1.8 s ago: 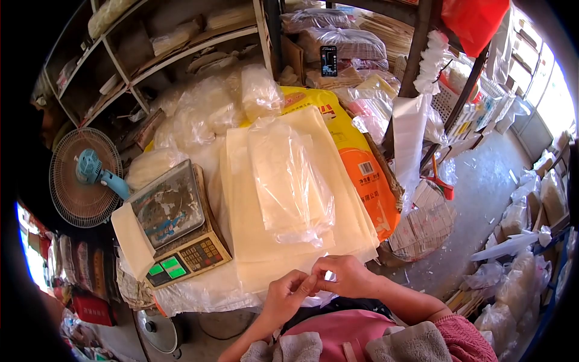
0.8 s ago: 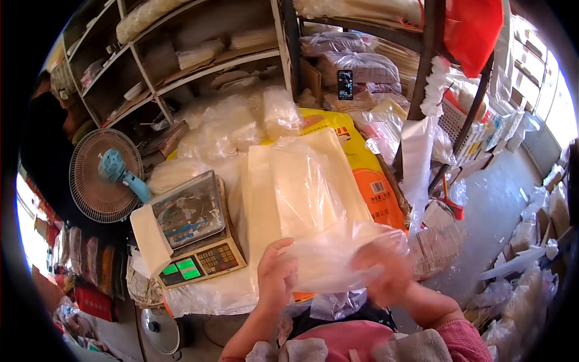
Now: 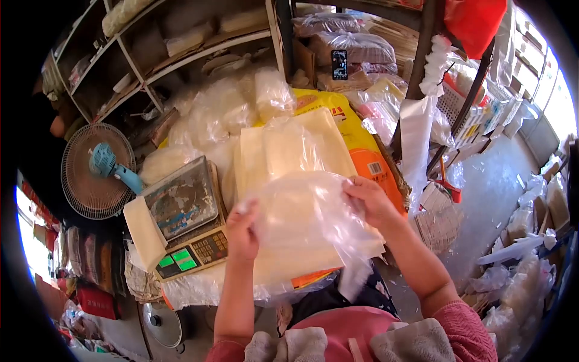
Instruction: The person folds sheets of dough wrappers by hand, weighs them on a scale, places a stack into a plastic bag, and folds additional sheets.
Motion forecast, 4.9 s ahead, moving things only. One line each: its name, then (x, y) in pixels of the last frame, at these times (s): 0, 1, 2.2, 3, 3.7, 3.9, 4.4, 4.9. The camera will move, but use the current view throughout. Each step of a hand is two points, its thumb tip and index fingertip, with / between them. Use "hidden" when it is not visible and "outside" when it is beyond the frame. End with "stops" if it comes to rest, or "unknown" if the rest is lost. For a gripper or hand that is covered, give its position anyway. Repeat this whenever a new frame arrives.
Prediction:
clear plastic bag: (308, 213) (289, 120) (289, 154) (294, 175) (299, 183) (302, 187) (299, 189) (302, 185)
wrapped stack of folded dough wrappers: (294, 158) (284, 126) (291, 147) (292, 174) (299, 178) (302, 182) stops
left hand: (251, 207)/(254, 206) (219, 153)/(230, 138) (274, 194)/(279, 186) (312, 262)/(318, 254) (307, 261)/(313, 261) (283, 253)/(287, 251) (317, 266)/(318, 251) (317, 247)/(315, 244)
right hand: (345, 184)/(341, 189) (340, 143)/(332, 142) (331, 238)/(329, 232) (314, 262)/(303, 253) (318, 271)/(327, 261) (342, 263)/(347, 259) (323, 260)/(318, 249) (325, 249)/(331, 235)

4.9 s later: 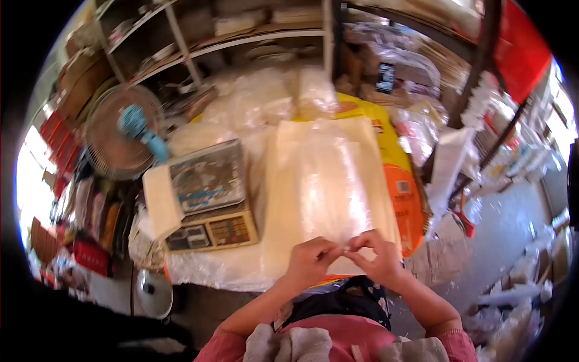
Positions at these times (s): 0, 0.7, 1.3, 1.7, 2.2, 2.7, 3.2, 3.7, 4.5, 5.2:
clear plastic bag: (333, 188) (331, 189) (330, 190) (329, 190) (399, 144) (353, 94) stops
wrapped stack of folded dough wrappers: (332, 186) (331, 187) (329, 187) (329, 187) (398, 153) (352, 95) stops
pale dough wrapper sheet: hidden hidden hidden hidden (317, 193) (317, 193) (329, 192) (332, 198) (332, 212) (332, 202)
left hand: (340, 251)/(338, 248) (342, 254)/(341, 251) (342, 255)/(340, 255) (346, 259)/(342, 258) (317, 231)/(318, 220) (329, 252)/(324, 220) (316, 236)/(321, 226) (324, 230)/(322, 201) (295, 220)/(294, 208) (318, 210)/(306, 188)
right hand: (347, 255)/(356, 243) (349, 264)/(352, 256) (355, 263)/(344, 243) (351, 260)/(348, 245) (393, 64)/(401, 65) (344, 120)/(344, 112) (361, 233)/(344, 216) (361, 213)/(365, 207) (373, 218)/(382, 225) (363, 198)/(373, 184)

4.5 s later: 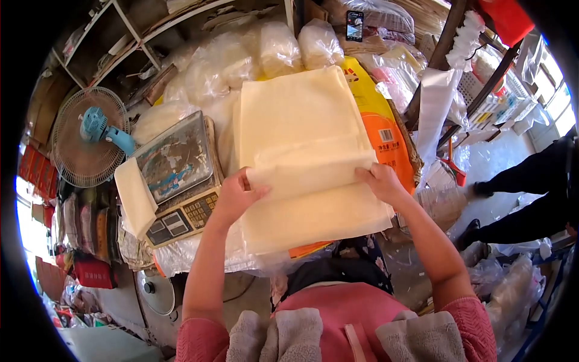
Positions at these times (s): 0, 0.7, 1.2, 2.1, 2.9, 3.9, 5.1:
folded dough wrapper: (136, 196) (136, 196) (136, 196) (179, 155) (188, 158) stops
pale dough wrapper sheet: (310, 172) (309, 162) (291, 168) (297, 165) (278, 176) (143, 188) (143, 188)
pale dough wrapper sheet: hidden hidden hidden hidden hidden (276, 164) (308, 118)
left hand: (267, 188)/(265, 174) (295, 172)/(278, 149) (264, 173)/(249, 147) (181, 161)/(168, 158) (284, 209)/(274, 188) (208, 217)/(205, 207) (281, 200)/(276, 178)
right hand: (357, 174)/(368, 180) (343, 152)/(353, 136) (323, 164)/(316, 142) (324, 164)/(319, 144) (312, 211)/(311, 192) (265, 238)/(264, 236) (313, 111)/(324, 115)

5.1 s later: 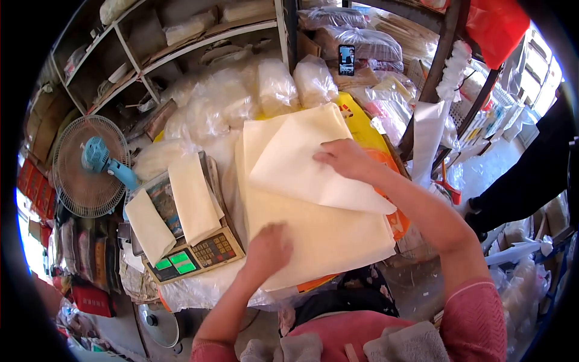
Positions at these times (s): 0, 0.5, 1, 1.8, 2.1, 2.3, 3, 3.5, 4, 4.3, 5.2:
pale dough wrapper sheet: (312, 163) (315, 91) (302, 34) (323, 264) (315, 189) (307, 194) (321, 196) (330, 183) (315, 211) (314, 211) (312, 198)
left hand: (289, 240)/(283, 219) (306, 180)/(293, 155) (302, 184)/(290, 164) (263, 251)/(269, 247) (259, 229)/(256, 224) (266, 224)/(247, 207) (282, 241)/(290, 221) (288, 241)/(267, 210) (280, 247)/(275, 234) (298, 244)/(282, 211) (287, 200)/(273, 184)
right hand: (316, 156)/(326, 158) (328, 47)/(331, 45) unknown

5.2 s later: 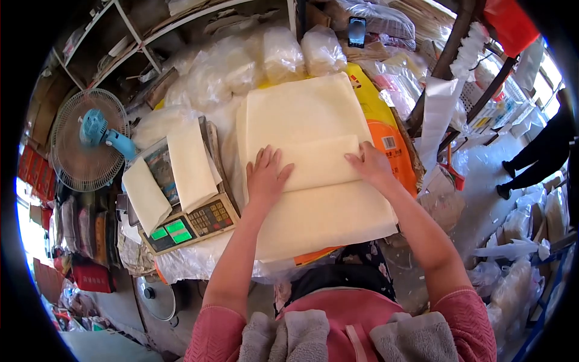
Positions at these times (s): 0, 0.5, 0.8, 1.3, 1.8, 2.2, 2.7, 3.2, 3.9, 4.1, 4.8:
folded dough wrapper: (193, 166) (193, 166) (193, 166) (193, 166) (193, 166) (170, 159) (178, 173) (177, 182) stops
pale dough wrapper sheet: (315, 163) (313, 163) (289, 157) (189, 160) (190, 159) (165, 151) (174, 163) stops
left hand: (288, 167)/(275, 150) (294, 175)/(278, 158) (284, 205)/(266, 177) (177, 181)/(170, 171) (187, 193)/(188, 191) (184, 184)/(178, 168) (190, 198)/(188, 178) (261, 236)/(244, 208) (261, 241)/(257, 236) (256, 238)/(259, 237) (258, 233)/(262, 231)
right hand: (349, 154)/(360, 149) (348, 156)/(358, 134) (309, 180)/(311, 156) (318, 204)/(313, 185) (349, 226)/(340, 214) (367, 225)/(358, 217) (364, 234)/(353, 222) outside unknown

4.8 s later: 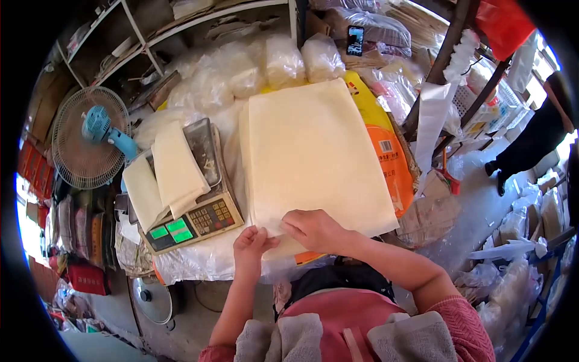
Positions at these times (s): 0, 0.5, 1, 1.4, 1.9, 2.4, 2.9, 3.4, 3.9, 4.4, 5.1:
pale dough wrapper sheet: (317, 158) (312, 170) (321, 129) (329, 137) (332, 99) (335, 39) (338, 164) (338, 222) (317, 159) (323, 157) (323, 157)
left hand: (261, 230)/(265, 228) (281, 231)/(272, 209) (324, 229)/(323, 204) (309, 141)/(291, 118) unknown
right hand: (287, 228)/(289, 224) (325, 165)/(327, 166) (344, 110)/(349, 112) (340, 117)/(343, 112) unknown

